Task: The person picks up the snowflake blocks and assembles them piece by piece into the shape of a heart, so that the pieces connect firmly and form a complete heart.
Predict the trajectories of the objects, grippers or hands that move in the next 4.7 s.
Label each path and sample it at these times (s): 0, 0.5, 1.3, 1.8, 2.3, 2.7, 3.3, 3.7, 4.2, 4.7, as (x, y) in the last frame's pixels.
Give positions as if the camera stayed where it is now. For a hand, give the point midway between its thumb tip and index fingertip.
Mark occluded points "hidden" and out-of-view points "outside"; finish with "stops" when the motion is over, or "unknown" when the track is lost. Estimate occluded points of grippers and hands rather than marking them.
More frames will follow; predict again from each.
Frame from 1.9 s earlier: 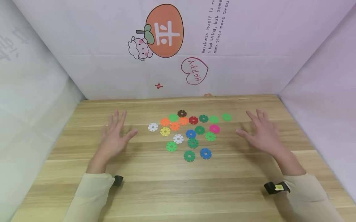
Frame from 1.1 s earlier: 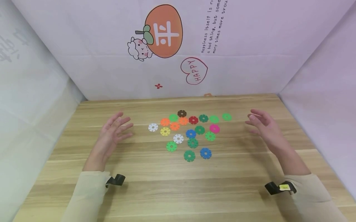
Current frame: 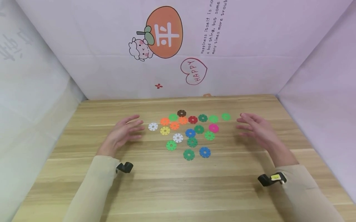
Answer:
white snowflake block: (153, 126) (153, 126) (153, 126) (153, 126) (153, 126) (153, 125) (152, 127) (154, 126) (159, 126) (169, 128)
light green snowflake block: (226, 117) (226, 117) (226, 117) (225, 116) (225, 115) (226, 115) (226, 116) (227, 117) (225, 118) (216, 120)
left hand: (143, 119) (150, 121) (155, 125) (156, 126) (157, 126) (156, 126) (155, 126) (155, 126) (162, 126) (171, 129)
right hand: (244, 116) (238, 114) (232, 115) (230, 117) (230, 117) (230, 117) (232, 115) (233, 116) (232, 118) (223, 120)

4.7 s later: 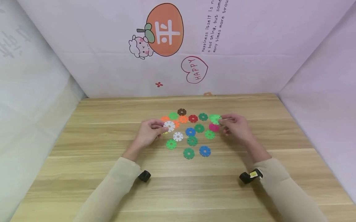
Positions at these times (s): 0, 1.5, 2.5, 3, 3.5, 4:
white snowflake block: (169, 126) (185, 129) (185, 130) (184, 129) (185, 129) (180, 127)
light green snowflake block: (216, 120) (195, 123) (193, 125) (191, 126) (191, 126) (185, 121)
left hand: (171, 128) (187, 131) (188, 133) (187, 132) (189, 132) (183, 129)
right hand: (223, 119) (202, 123) (199, 125) (197, 125) (197, 125) (198, 122)

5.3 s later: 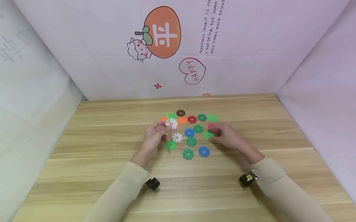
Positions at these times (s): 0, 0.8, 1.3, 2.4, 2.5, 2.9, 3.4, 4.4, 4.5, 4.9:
white snowflake block: (172, 124) (173, 124) (177, 124) (180, 125) stops
light green snowflake block: (169, 117) (169, 117) (173, 118) (178, 119) stops
light green snowflake block: (209, 136) (209, 135) (199, 128) (190, 123) (190, 123) (189, 123) (189, 122) (187, 125) stops
left hand: (173, 126) (175, 126) (178, 127) (181, 128) stops
right hand: (212, 135) (214, 132) (205, 126) (197, 120) (197, 120) (195, 120) (196, 119) (193, 122) stops

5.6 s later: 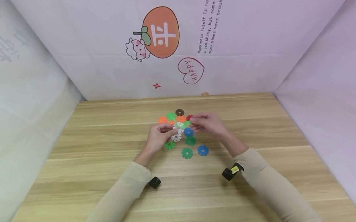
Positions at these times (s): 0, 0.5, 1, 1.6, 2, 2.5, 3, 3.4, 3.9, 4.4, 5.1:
white snowflake block: (179, 128) (172, 124) (173, 123) (175, 124) (176, 124) (177, 125) (178, 126) (177, 126) stops
light green snowflake block: (175, 121) (168, 118) (168, 118) (170, 119) (171, 119) (172, 120) (173, 120) (172, 121) (171, 122) stops
light green snowflake block: (186, 124) (179, 118) (179, 117) (181, 118) (182, 119) (184, 120) (184, 120) (184, 120) (182, 121) stops
light green snowflake block: (211, 116) (211, 116) (210, 117) (211, 116) (201, 112) (193, 113) (190, 114) (189, 113) (187, 115) stops
right hand: (194, 120) (215, 114) (216, 116) (217, 116) (207, 111) (199, 112) (197, 112) (196, 114) (194, 116) stops

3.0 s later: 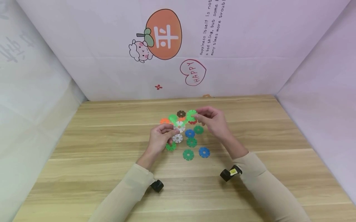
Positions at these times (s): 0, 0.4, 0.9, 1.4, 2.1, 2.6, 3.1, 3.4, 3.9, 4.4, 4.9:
white snowflake block: (179, 127) (179, 127) (178, 128) (177, 129) (176, 128) (182, 128) (189, 136) (190, 139) (185, 138) stops
light green snowflake block: (174, 121) (174, 122) (173, 123) (172, 124) (171, 123) (175, 125) (180, 139) (182, 142) (177, 141) (175, 143) (175, 144)
light green snowflake block: (186, 121) (185, 121) (184, 122) (183, 123) (182, 122) (186, 120) (188, 128) (187, 130) (182, 130) (180, 132) (180, 133)
light green snowflake block: (191, 115) (190, 115) (189, 116) (187, 118) (186, 117) (188, 114) (186, 122) (185, 124) (180, 124) (177, 125) (178, 126)
left hand: (181, 129) (180, 129) (179, 130) (179, 131) (178, 131) (172, 129) (181, 124) (184, 125) (180, 125) (177, 126) (177, 127)
right hand: (199, 114) (197, 115) (196, 117) (195, 118) (193, 117) (195, 113) (190, 118) (188, 121) (193, 119) (202, 127) (202, 129)

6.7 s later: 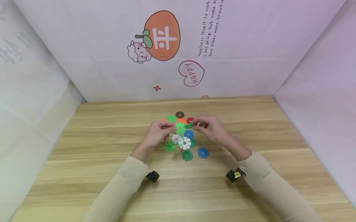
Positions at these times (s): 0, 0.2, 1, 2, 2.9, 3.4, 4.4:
white snowflake block: (185, 143) (184, 144) (182, 143) (178, 145) (181, 143) (178, 141) (177, 142)
light green snowflake block: (182, 136) (182, 136) (181, 136) (177, 137) (177, 136) (174, 134) (173, 135)
light green snowflake block: (180, 128) (180, 129) (180, 129) (177, 130) (175, 129) (171, 128) (170, 129)
dark green snowflake block: (189, 126) (189, 126) (187, 127) (183, 128) (181, 126) (177, 124) (175, 125)
dark green snowflake block: (193, 143) (193, 143) (193, 143) (193, 143) (193, 143) (190, 143) (188, 120)
left hand: (179, 128) (180, 129) (180, 128) (177, 129) (176, 129) (172, 129) (171, 130)
right hand: (195, 127) (195, 127) (195, 128) (190, 131) (194, 129) (196, 145) (195, 120)

